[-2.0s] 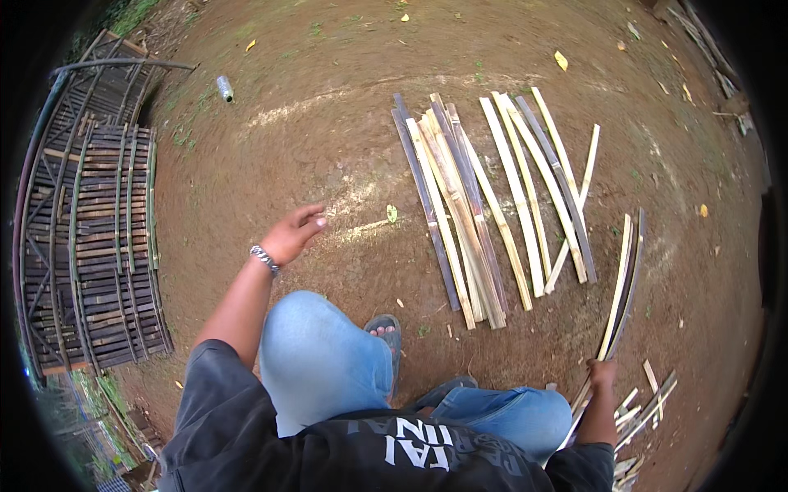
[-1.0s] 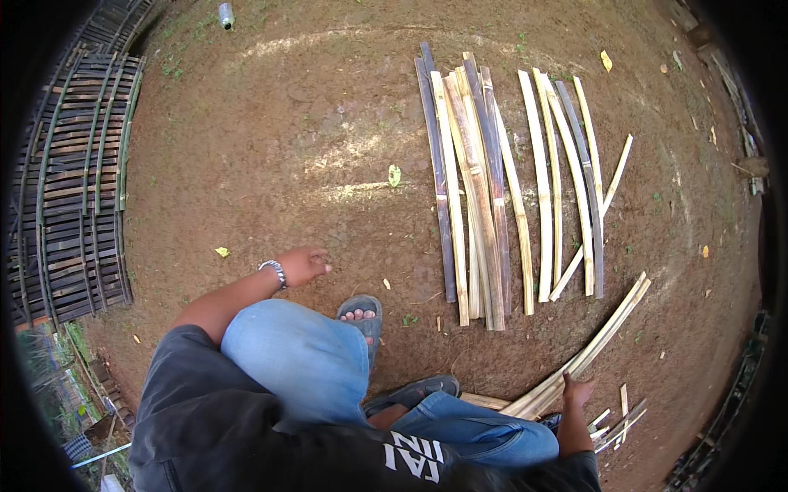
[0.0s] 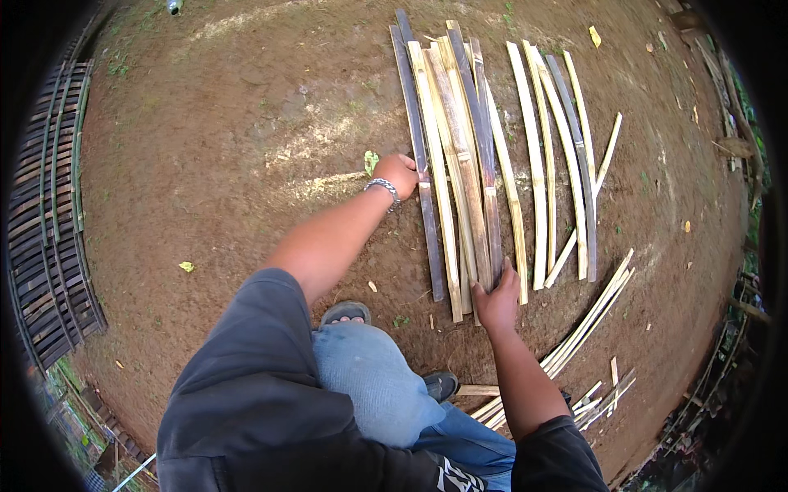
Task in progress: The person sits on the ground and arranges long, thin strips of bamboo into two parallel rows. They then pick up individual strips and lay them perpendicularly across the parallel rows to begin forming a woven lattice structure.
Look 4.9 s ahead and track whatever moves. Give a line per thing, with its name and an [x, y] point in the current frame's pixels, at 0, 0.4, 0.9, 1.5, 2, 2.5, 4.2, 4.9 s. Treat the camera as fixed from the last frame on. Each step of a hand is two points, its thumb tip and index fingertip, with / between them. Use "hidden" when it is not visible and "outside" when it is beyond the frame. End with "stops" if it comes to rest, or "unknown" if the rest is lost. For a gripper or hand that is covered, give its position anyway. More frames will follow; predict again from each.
dark bamboo strip: [420, 160] [381, 158] [374, 162] stops
dark bamboo strip: [440, 180] [440, 180] [442, 178] [440, 187] [458, 187] [437, 235] [393, 156] [394, 162]
left hand: [420, 176]/[411, 173] [384, 169]/[379, 166] [384, 195]/[363, 166] [384, 197]/[361, 167] [385, 210]/[357, 179] [417, 235]/[430, 197] [383, 243]/[406, 204] unknown
right hand: [476, 286]/[508, 261] [471, 301]/[490, 272] [451, 267]/[463, 241] [447, 277]/[447, 262] [461, 270]/[473, 257] [558, 304]/[559, 286] [414, 277]/[426, 246] [443, 242]/[453, 219]

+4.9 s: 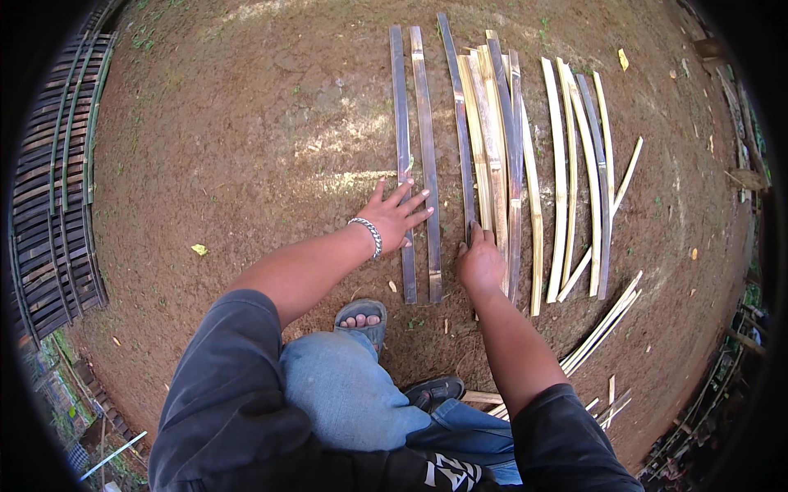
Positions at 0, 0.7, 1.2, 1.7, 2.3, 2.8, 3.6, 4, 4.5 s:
dark bamboo strip: [464, 144] [463, 147] [523, 207] [597, 225] [471, 174] [453, 162] stops
right hand: [464, 248]/[476, 226] [463, 254]/[478, 230] [581, 364]/[585, 344] [730, 286]/[742, 263] [472, 286]/[488, 263] [454, 267]/[469, 245] [451, 266]/[468, 245] [469, 268]/[490, 247] [484, 279]/[528, 246]

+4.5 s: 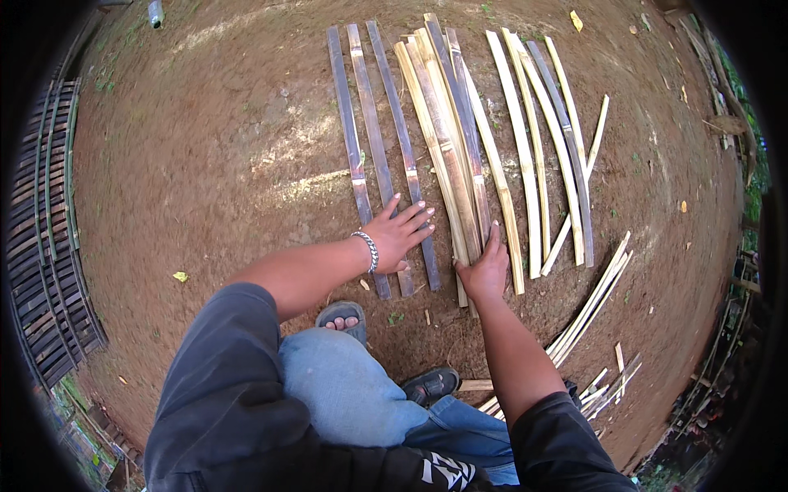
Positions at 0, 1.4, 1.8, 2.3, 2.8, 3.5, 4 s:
dark bamboo strip: [477, 170] [547, 182] [548, 185] [543, 179] [488, 170] [427, 156] [426, 154]
bunch of pale bamboo strips: [456, 172] [534, 184] [535, 187] [527, 186] stops
right hand: [460, 264]/[500, 223] [535, 280]/[557, 264] [539, 275]/[556, 270] [541, 278]/[552, 273] [493, 270]/[508, 263] [437, 252]/[451, 240] [434, 249]/[449, 236]

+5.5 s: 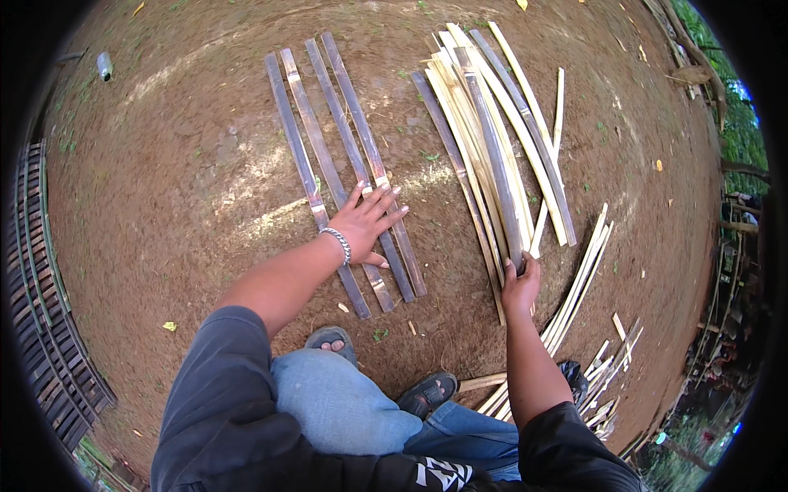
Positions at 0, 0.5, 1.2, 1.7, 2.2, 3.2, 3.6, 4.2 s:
dark bamboo strip: [502, 182] [473, 183] [455, 185] [416, 167] [402, 160] stops
brown bamboo strip: hidden hidden hidden hidden hidden [487, 173] [479, 171] [438, 160]
right hand: [510, 262]/[523, 254] [489, 271]/[504, 260] [463, 263]/[470, 235] [432, 236]/[443, 213] [422, 236]/[431, 212] [511, 248]/[524, 239] [503, 252]/[512, 249] [474, 272]/[485, 266]

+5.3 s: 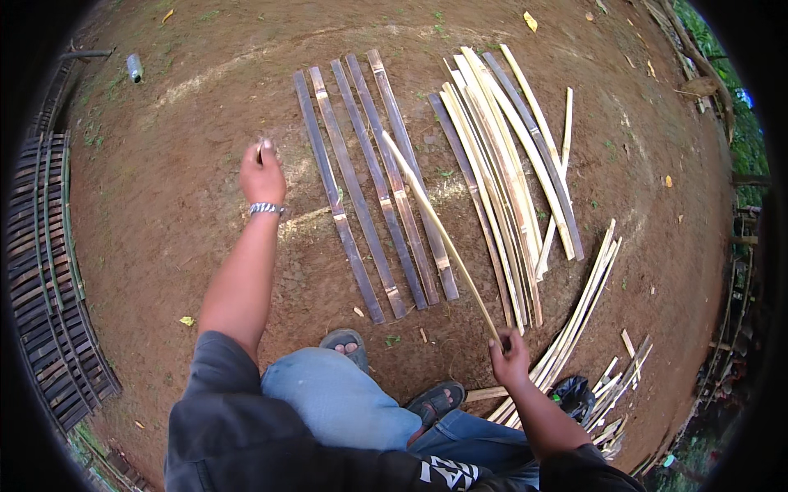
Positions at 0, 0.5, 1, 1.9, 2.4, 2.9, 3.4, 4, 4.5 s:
brown bamboo strip: [446, 237] [444, 167] [444, 171] [438, 160] stops
bunch of pale bamboo strips: [507, 191] [507, 191] [507, 191] [517, 189] [521, 187] [549, 166] [541, 165] [528, 173] [528, 173]
left hand: [270, 144]/[275, 154] [293, 345]/[291, 347] [273, 398]/[270, 393] [318, 424]/[307, 376] [347, 424]/[336, 372] [351, 437]/[341, 381] [387, 452]/[380, 391] outside/[352, 441] [360, 249]/[340, 234]
right hand: [490, 341]/[496, 332] [460, 223]/[469, 202] [455, 213]/[472, 198] [485, 238]/[510, 208] [500, 229]/[517, 206] [542, 218]/[559, 203] [550, 241]/[565, 223] [479, 271]/[494, 243] [471, 324]/[467, 291]

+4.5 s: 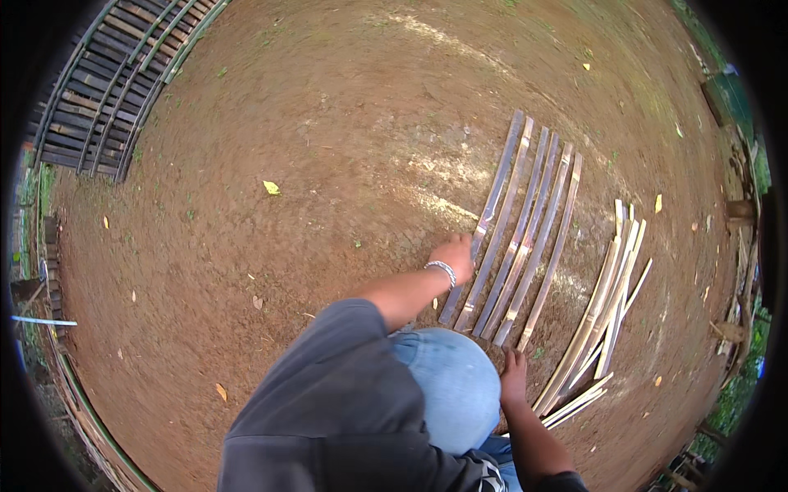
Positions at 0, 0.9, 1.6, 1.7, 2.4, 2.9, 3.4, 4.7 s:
dark bamboo strip: [485, 218] [424, 213] [265, 165] stops
dark bamboo strip: [501, 225] [501, 225] [501, 225] [501, 225] [501, 225] [501, 225] [506, 226] [298, 170]
left hand: [472, 264]/[465, 242] [408, 242]/[404, 226] [262, 198]/[252, 183] [264, 201]/[254, 187] [253, 222]/[251, 214] [343, 239]/[335, 223] [426, 325]/[430, 308] [288, 223]/[279, 212]
right hand: [490, 374]/[506, 349] [485, 361]/[499, 337] [481, 354]/[494, 328] [482, 353]/[495, 327] [486, 346]/[497, 320] [481, 338]/[493, 316] [469, 311]/[493, 298] [480, 370]/[496, 349]

